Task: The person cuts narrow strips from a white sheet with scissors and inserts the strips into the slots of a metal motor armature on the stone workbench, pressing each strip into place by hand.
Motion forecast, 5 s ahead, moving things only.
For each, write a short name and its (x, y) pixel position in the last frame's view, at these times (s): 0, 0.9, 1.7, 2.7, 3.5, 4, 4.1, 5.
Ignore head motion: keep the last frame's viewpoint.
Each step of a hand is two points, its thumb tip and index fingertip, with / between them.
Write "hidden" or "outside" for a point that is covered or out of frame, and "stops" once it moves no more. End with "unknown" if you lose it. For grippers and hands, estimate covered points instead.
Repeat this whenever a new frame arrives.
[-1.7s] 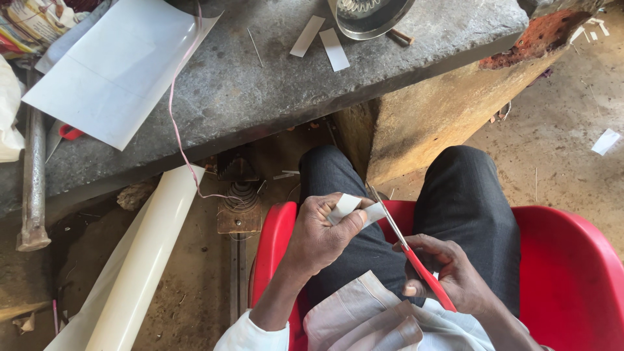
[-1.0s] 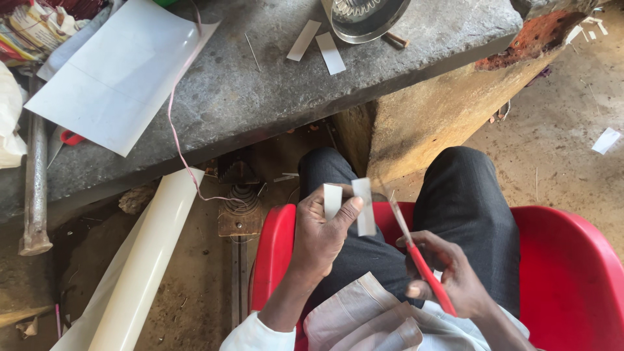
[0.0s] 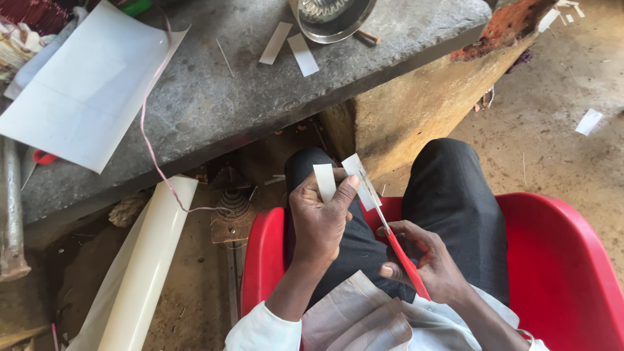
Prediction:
red-handled scissors: (393, 239) (392, 239) (394, 237) (432, 210) (429, 182) (429, 200) (417, 201) (381, 241)
white strip: (362, 181) (361, 181) (369, 191) (379, 197) (257, 88) (233, 74) (235, 78) (235, 78)
white strip: (325, 181) (325, 180) (335, 185) (354, 203) (249, 100) (238, 95) (277, 132) (350, 179)
left hand: (354, 177)/(351, 175) (355, 177)/(353, 174) (365, 189)/(365, 182) (378, 204)/(375, 197) (272, 113)/(254, 88) (247, 110)/(258, 97) (270, 134)/(287, 123) (344, 185)/(344, 179)
right hand: (379, 274)/(381, 235) (376, 273)/(379, 236) (379, 268)/(382, 235) (413, 248)/(412, 212) (402, 216)/(408, 185) (403, 228)/(407, 200) (395, 231)/(399, 200) (366, 270)/(366, 234)

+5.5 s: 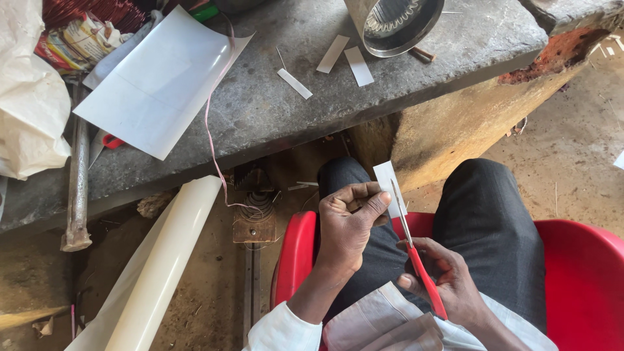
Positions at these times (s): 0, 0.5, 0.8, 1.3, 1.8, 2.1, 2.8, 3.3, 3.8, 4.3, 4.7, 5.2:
red-handled scissors: (412, 252) (413, 252) (413, 252) (412, 251) (413, 251) (410, 250) (400, 249) (473, 223) (437, 193) (443, 197) (439, 189) (454, 193)
white strip: (390, 189) (390, 188) (390, 189) (388, 189) (395, 206) (394, 207) (378, 200) (366, 194) (386, 207) (394, 205) (339, 132) (283, 80)
left hand: (386, 195)/(385, 189) (385, 194)/(385, 189) (385, 195)/(386, 190) (383, 194)/(384, 189) (379, 190)/(378, 183) (381, 193)/(381, 187) (373, 191)/(375, 175) (358, 187)/(365, 175) (372, 195)/(386, 186) (382, 197)/(396, 192) (342, 125)/(339, 116) (295, 65)/(282, 62)
right hand: (397, 282)/(398, 246) (396, 282)/(399, 246) (396, 282)/(399, 246) (396, 283)/(400, 249) (395, 283)/(402, 246) (394, 283)/(401, 245) (389, 281)/(389, 250) (449, 258)/(451, 223) (409, 224)/(417, 195) (413, 224)/(421, 199) (410, 219)/(418, 191) (430, 221)/(435, 197)

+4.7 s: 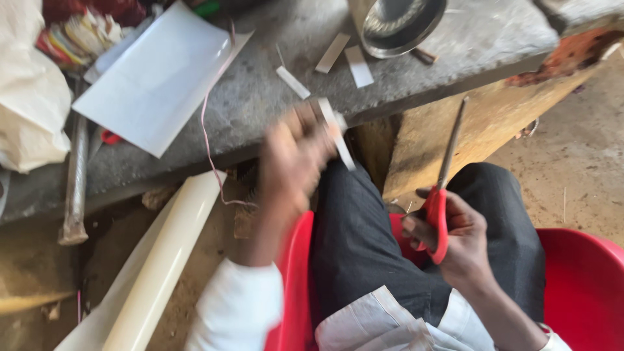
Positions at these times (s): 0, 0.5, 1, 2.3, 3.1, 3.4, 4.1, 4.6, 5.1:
red-handled scissors: (439, 193) (455, 197) (462, 204) (399, 236) (400, 242) (400, 240) (401, 241) (401, 246) (365, 157)
white strip: (336, 134) (282, 79) (287, 76) stops
white strip: (359, 66) (359, 66) (362, 83) (372, 185) (375, 189) (374, 190) (374, 190) (366, 196) (330, 102)
left hand: (340, 126)/(337, 117) (295, 62)/(282, 60) (367, 119)/(376, 97) (373, 201)/(374, 199) (375, 205)/(377, 205) (375, 206)/(376, 205) (373, 204)/(376, 203) (359, 180)/(361, 181) (329, 111)/(332, 113)
right hand: (408, 223)/(417, 194) (429, 225)/(435, 201) (434, 231)/(442, 206) (383, 266)/(388, 234) (382, 270)/(389, 238) (384, 272)/(390, 238) (387, 274)/(391, 244) (388, 274)/(393, 243) (352, 194)/(358, 155)

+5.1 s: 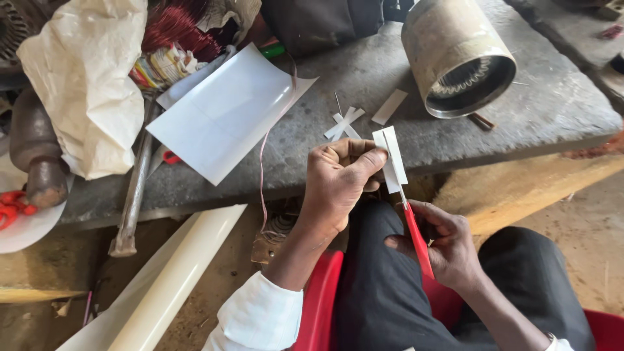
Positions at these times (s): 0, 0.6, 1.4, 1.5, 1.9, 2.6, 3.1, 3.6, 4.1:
red-handled scissors: (408, 210) (387, 190) (534, 279) (524, 281) (557, 292) (479, 316) (474, 309) (475, 308) (468, 312)
white strip: (390, 159) (363, 147) (331, 119) stops
white strip: (389, 106) (389, 106) (389, 106) (389, 106) (404, 141) (441, 217) (444, 220) (443, 218) (432, 226)
left hand: (381, 164)/(383, 165) (355, 133)/(357, 134) (391, 170)/(367, 130) (396, 167)/(371, 122) (389, 168)/(396, 147) (426, 229)/(430, 227) (436, 233)/(436, 232) (435, 233)/(435, 231) (427, 223)/(427, 221)
right hand: (390, 246)/(400, 206) (369, 223)/(374, 199) (474, 292)/(479, 266) (467, 293)/(471, 267) (476, 301)/(484, 273) (426, 333)/(428, 286) (425, 324)/(433, 283) (424, 324)/(434, 283) (418, 326)/(428, 289)

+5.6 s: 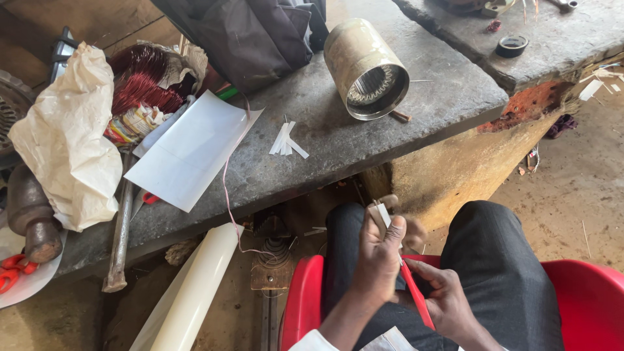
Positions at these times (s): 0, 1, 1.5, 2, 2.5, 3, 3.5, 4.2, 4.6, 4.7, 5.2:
red-handled scissors: (404, 268) (496, 116) (434, 69) (434, 69) (434, 69) (434, 69) (434, 69) (487, 58) (456, 146) (419, 211) (323, 190)
large white sheet: (193, 148) (193, 148) (188, 144) (183, 127) (158, 115) (246, 42) (274, 124) (272, 151) (271, 161) (275, 152) (254, 151)
white strip: (381, 216) (300, 141) (300, 141) (300, 141) (300, 141) hidden hidden hidden hidden hidden hidden
pink string: (224, 175) (224, 175) (224, 175) (165, 195) (142, 173) (205, 211) (205, 211) hidden hidden hidden hidden
left hand: (396, 215)/(394, 201) (268, 117)/(270, 125) (232, 176)/(223, 168) (174, 156)/(173, 152) (136, 144)/(116, 128) (205, 110)/(216, 105) (233, 145)/(241, 147) unknown
right hand: (394, 298)/(397, 263) (506, 194)/(521, 160) (483, 153)/(493, 118) unknown

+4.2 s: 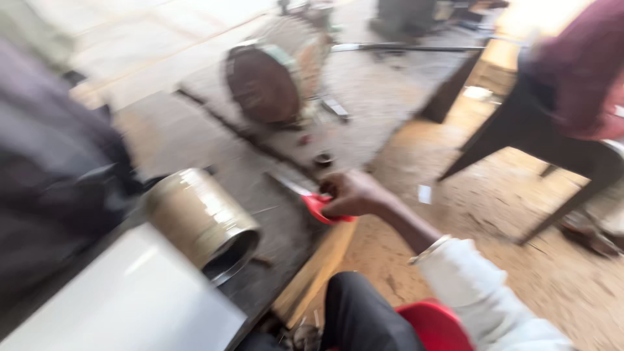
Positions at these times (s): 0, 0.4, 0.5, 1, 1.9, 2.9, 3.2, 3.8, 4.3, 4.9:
red-handled scissors: (311, 198) (321, 299) outside outside outside outside outside outside outside outside
right hand: (325, 211)/(324, 193) (351, 338)/(331, 300) outside/(318, 338) outside outside outside outside outside outside outside

